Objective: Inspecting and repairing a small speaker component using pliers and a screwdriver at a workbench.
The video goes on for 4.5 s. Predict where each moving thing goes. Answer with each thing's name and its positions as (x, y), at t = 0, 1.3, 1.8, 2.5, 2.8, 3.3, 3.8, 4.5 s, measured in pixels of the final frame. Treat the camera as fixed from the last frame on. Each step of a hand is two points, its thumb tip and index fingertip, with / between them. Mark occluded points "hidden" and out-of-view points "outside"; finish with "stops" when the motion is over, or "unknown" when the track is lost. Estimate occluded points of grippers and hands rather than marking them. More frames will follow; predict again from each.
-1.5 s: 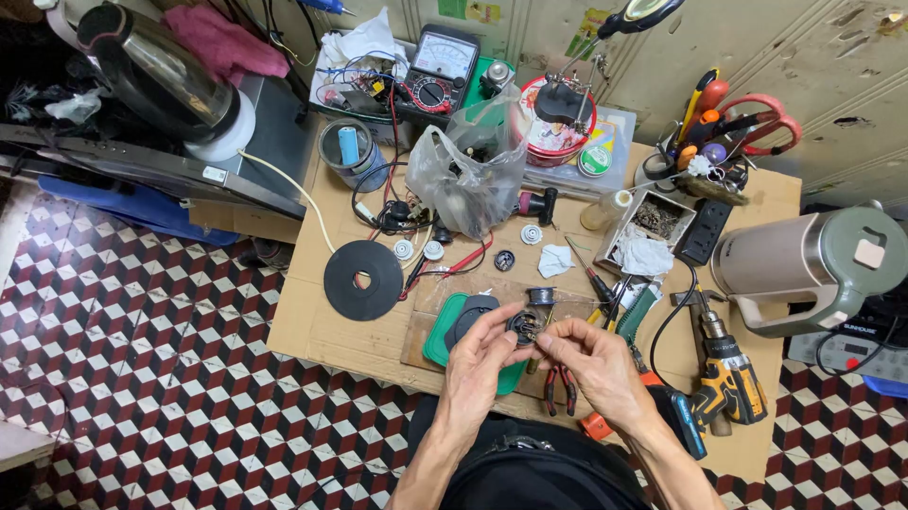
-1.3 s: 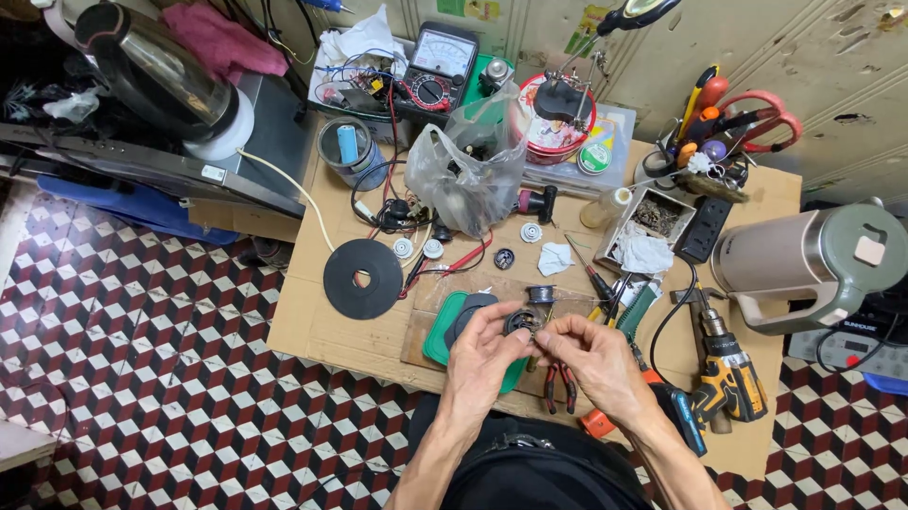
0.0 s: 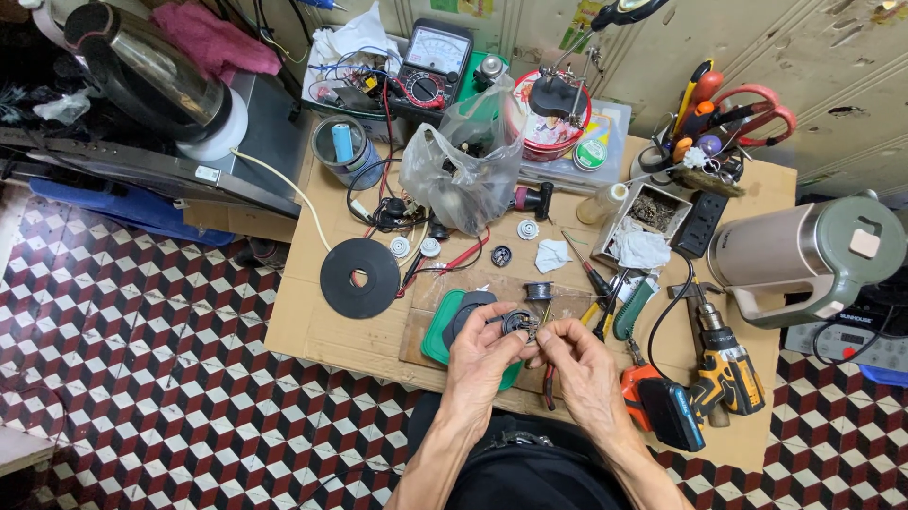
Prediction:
small round black component: (519, 326) (515, 330) (517, 329) (520, 340) (522, 340) (520, 338) (524, 341) (528, 343)
left hand: (520, 335)/(511, 308) (519, 336)/(508, 314) (520, 339)/(520, 304) (525, 350)/(530, 324) (527, 348)/(533, 325) (525, 344)/(526, 321) (529, 349)/(530, 326) (509, 336)/(537, 323)

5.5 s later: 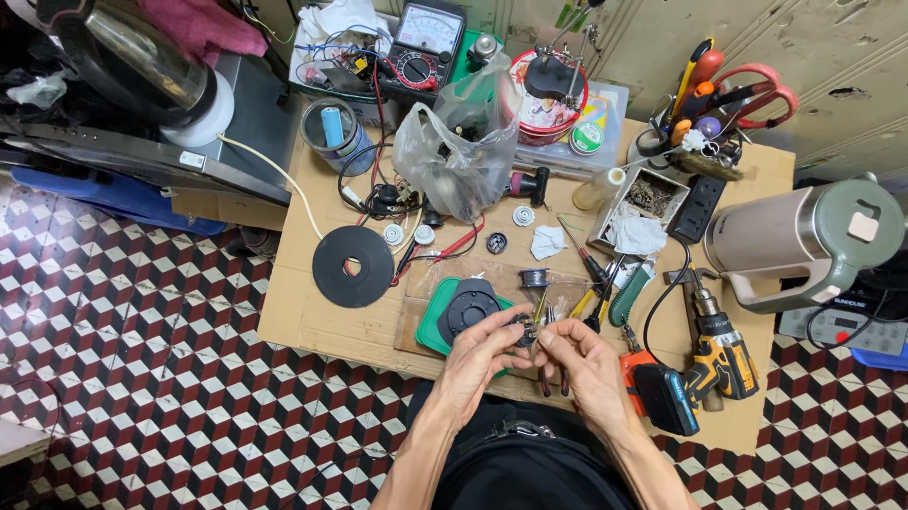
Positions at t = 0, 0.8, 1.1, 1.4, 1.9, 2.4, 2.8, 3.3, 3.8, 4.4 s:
small round black component: (522, 331) (526, 334) (526, 331) (455, 315) (460, 338) (470, 343) (501, 341) (519, 344) (509, 331) (512, 343)
red and black needle-nose pliers: (550, 380) (550, 380) (550, 380) (550, 380) (550, 380) (550, 380) (550, 380) (550, 380) (550, 380) (555, 339)
tiny metal contact piece: hidden (567, 313) (570, 312) hidden hidden hidden hidden (558, 316) (549, 314) (544, 311)
left hand: (515, 328)/(529, 311) (564, 325)/(562, 311) (561, 318)/(567, 314) (456, 281)/(471, 287) (460, 308)/(468, 298) (469, 311)/(479, 305) (504, 303)/(515, 302) (545, 318)/(549, 324) (543, 315)/(546, 322) (523, 308)/(533, 313)
right hand: (548, 337)/(540, 340) (577, 324)/(567, 317) (574, 323)/(566, 320) (640, 300)/(632, 298) (523, 285)/(523, 279) (525, 274)/(517, 269) (545, 272)/(548, 271) (564, 326)/(569, 305) (593, 319)/(599, 298) (545, 343)/(562, 336)

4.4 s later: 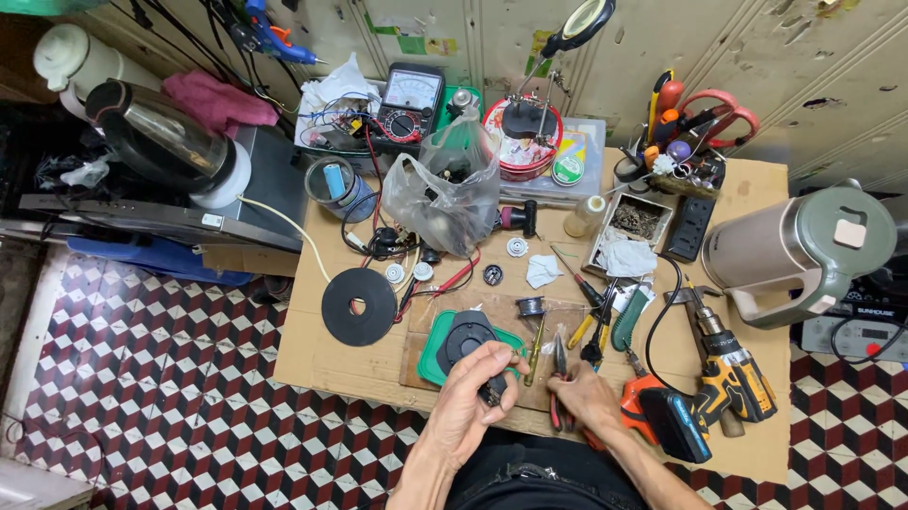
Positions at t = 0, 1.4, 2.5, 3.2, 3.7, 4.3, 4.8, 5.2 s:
small round black component: (494, 388) (485, 376) (481, 370) (488, 380) (482, 386) (471, 366) stops
red and black needle-nose pliers: (562, 380) (552, 414) (554, 412) (548, 399) (562, 401) (561, 417) stops
left hand: (502, 352)/(514, 357) (500, 340)/(498, 356) (496, 342)/(494, 355) (497, 346)/(507, 353) (500, 351)/(510, 349) (512, 383)/(510, 378) (513, 373)/(509, 365) (514, 371)/(513, 362)
right hand: (551, 384)/(571, 376) (558, 429)/(555, 448) (554, 422)/(556, 449) (544, 413)/(548, 384) (553, 416)/(543, 392) (553, 439)/(548, 427) (550, 434)/(546, 430) (550, 430)/(545, 428)

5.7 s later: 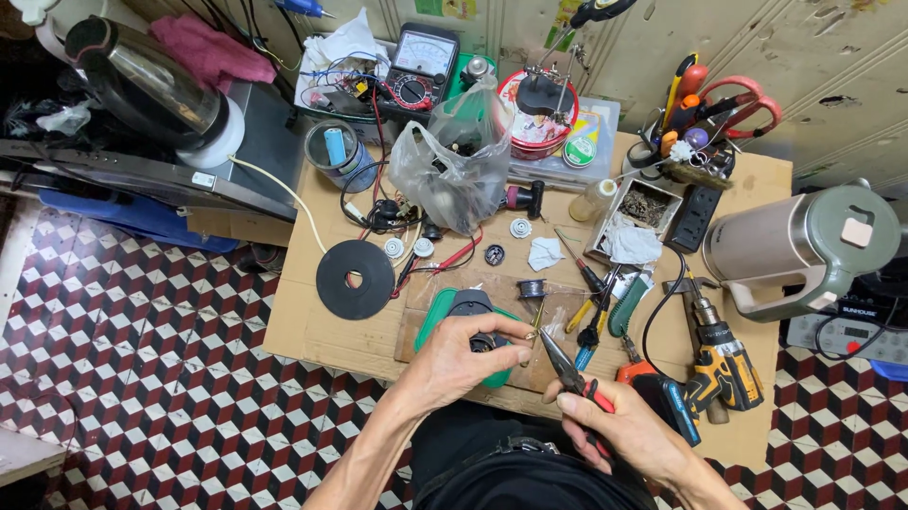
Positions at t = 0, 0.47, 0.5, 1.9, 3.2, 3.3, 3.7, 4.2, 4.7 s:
small round black component: (484, 343) (486, 344) (487, 343) (481, 351) (510, 362) (517, 363) (506, 344) (507, 346) (514, 342)
red and black needle-nose pliers: (576, 385) (572, 377) (572, 377) (561, 383) (546, 395) stops
tiny metal contact piece: (536, 333) (531, 330) (529, 330) (519, 344) (549, 337) (569, 323) (535, 364) (524, 357) (529, 348)
left hand: (523, 356)/(526, 337) (522, 348)/(523, 327) (522, 347)/(523, 325) (514, 355)/(512, 343) (542, 351)/(543, 346) (520, 337)/(536, 335) (485, 327)/(510, 321) (488, 329)/(509, 323) (495, 327)/(519, 317)
right hand: (564, 396)/(551, 398) (564, 395)/(568, 372) (562, 395)/(569, 372) (557, 400)/(561, 376) (557, 346)/(552, 333) (580, 331)/(576, 321) (555, 375)/(543, 363) (535, 360)/(531, 369) (539, 355)/(536, 362)

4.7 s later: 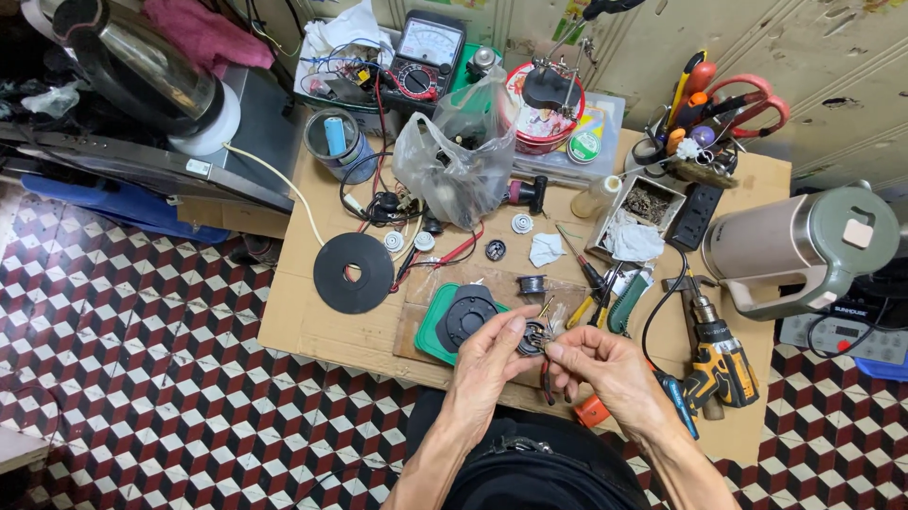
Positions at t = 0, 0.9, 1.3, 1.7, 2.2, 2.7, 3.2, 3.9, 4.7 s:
left hand: (514, 322)/(536, 312) (551, 350)/(554, 317) (546, 344)/(548, 316) (549, 345)/(547, 317) (548, 347)/(546, 316) (551, 348)/(549, 318) (553, 349)/(551, 318) (556, 351)/(554, 321) (550, 347)/(540, 322)
right hand: (555, 350)/(551, 357) (568, 350)/(568, 362) (572, 348)/(564, 354) (574, 347)/(563, 353) (574, 346)/(566, 351) (574, 352)/(570, 357) (579, 347)/(569, 351) (578, 348)/(570, 353) (568, 344)/(561, 352)

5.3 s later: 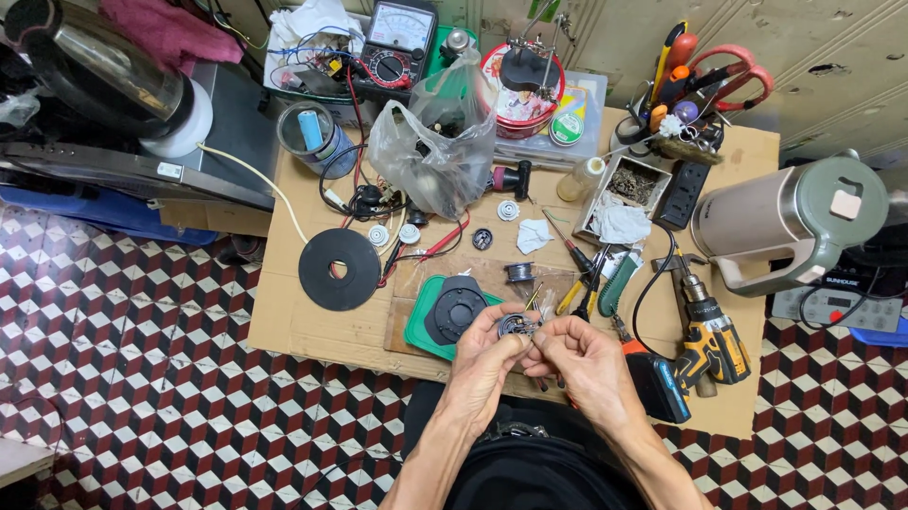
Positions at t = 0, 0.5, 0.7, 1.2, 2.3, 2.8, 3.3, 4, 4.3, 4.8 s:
small round black component: (515, 329) (513, 330) (510, 326) (514, 327) (516, 330) (514, 332) (511, 336) (459, 319) (445, 325) (449, 322)
left hand: (523, 339)/(521, 309) (521, 341)/(522, 313) (507, 336)/(514, 306) (493, 319)/(519, 305) (517, 341)/(520, 306) (514, 338)/(518, 315) (517, 343)/(512, 319) (463, 327)/(457, 307) (448, 329)/(443, 306) (451, 325)/(452, 306)
right hand: (541, 336)/(534, 340) (540, 336)/(534, 342) (537, 329)/(531, 335) (538, 331)/(533, 335) (541, 334)/(536, 339) (542, 331)/(536, 337) (539, 333)/(530, 337) (607, 304)/(594, 321) (561, 324)/(554, 329) (558, 256)/(557, 259)

